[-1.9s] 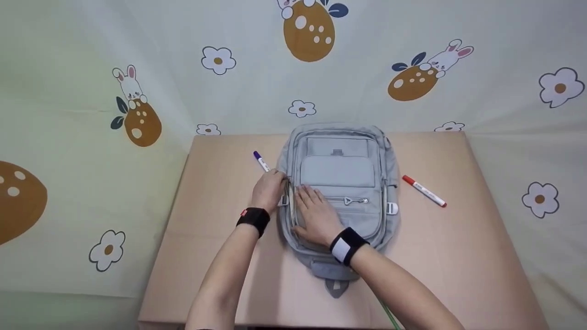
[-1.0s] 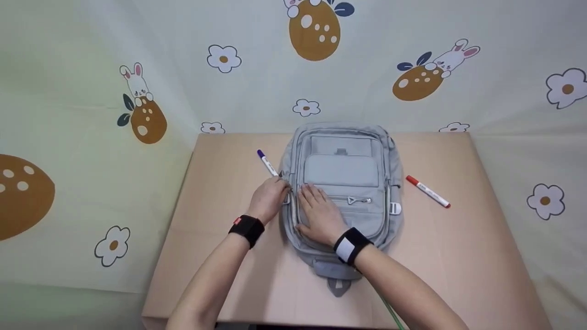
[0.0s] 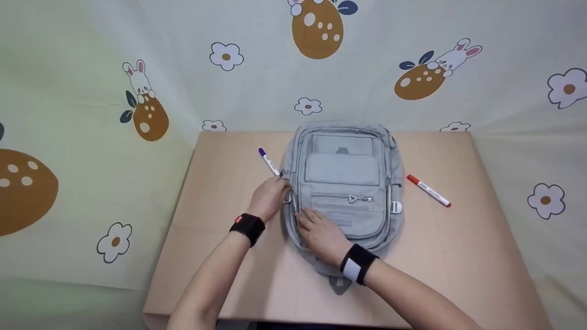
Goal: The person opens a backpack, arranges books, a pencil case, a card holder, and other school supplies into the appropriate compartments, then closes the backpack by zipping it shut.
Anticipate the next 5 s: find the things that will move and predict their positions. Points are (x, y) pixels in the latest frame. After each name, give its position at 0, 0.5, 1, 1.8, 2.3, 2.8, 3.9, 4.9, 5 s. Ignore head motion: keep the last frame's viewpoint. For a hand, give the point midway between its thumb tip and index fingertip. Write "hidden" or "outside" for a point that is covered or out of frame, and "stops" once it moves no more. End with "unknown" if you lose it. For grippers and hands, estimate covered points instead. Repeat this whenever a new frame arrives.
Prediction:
left hand: (287, 189) (286, 200) (286, 204) (286, 209) (286, 219) (287, 218) (288, 224) (294, 240) (293, 240)
right hand: (297, 234) (299, 234) (306, 239) (327, 251) (328, 251) (341, 250) (354, 244) stops

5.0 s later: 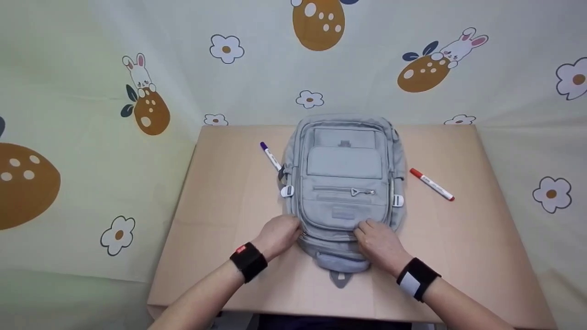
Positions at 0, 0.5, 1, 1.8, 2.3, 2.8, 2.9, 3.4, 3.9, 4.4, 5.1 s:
left hand: (294, 234) (294, 234) (304, 240) (320, 246) (318, 241) (307, 231) (307, 231) (305, 230) (307, 231) (331, 239) (333, 237)
right hand: (357, 240) (370, 238) (368, 236) (346, 244) (324, 246) (330, 243) (330, 243) (342, 242) (351, 240) (352, 241) (360, 242)

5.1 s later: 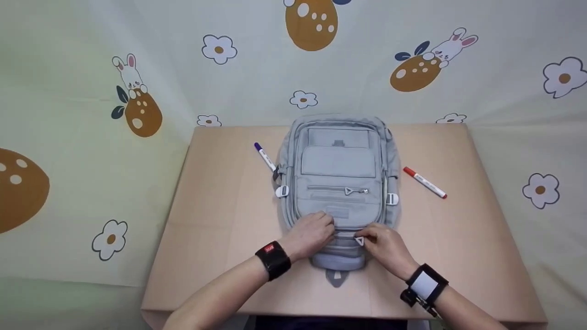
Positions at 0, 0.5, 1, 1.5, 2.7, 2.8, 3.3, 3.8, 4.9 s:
left hand: (329, 236) (329, 237) (343, 239) (349, 236) (350, 238) (352, 239) (361, 234) stops
right hand: (356, 241) (366, 240) (368, 241) (370, 240) (385, 231) (385, 231) (386, 229) (392, 215) (392, 203)

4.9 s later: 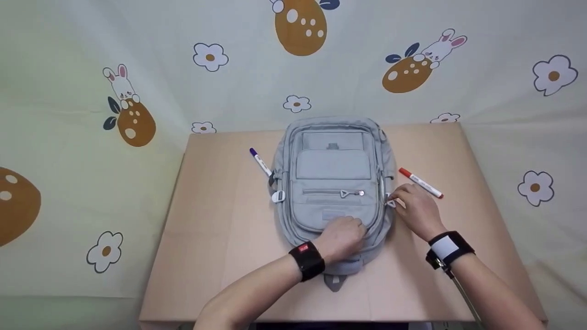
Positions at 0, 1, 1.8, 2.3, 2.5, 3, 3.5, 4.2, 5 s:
left hand: (358, 239) (357, 240) (358, 240) (357, 241) (357, 241) (358, 241) (357, 241) (358, 240) (353, 226)
right hand: (388, 205) (387, 183) (385, 173) (392, 169) (390, 167) (374, 170) (377, 179) (376, 187) (380, 190)

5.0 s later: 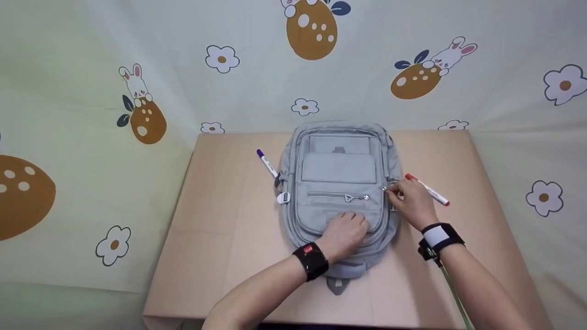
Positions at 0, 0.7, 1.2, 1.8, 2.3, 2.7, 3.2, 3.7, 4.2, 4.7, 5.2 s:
left hand: (357, 230) (357, 231) (339, 232) (330, 231) (330, 231) (328, 231) (310, 230) (310, 231) (310, 231) (298, 226) (294, 226)
right hand: (385, 195) (386, 213) (384, 212) (385, 220) (380, 234) (380, 234) (379, 237) (364, 246) (351, 247) (355, 249) (343, 249)

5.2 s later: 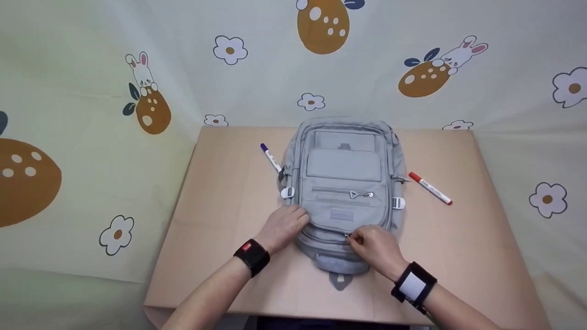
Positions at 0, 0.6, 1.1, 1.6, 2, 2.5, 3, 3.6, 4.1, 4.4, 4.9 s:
left hand: (299, 221) (300, 221) (310, 228) (305, 230) (302, 227) (290, 211) (290, 191) (290, 180) (292, 180) (304, 195) (318, 216)
right hand: (347, 244) (313, 236) (314, 234) (322, 229) (324, 227) (324, 227) (323, 227) (324, 227) (324, 228) (323, 229) (325, 222)

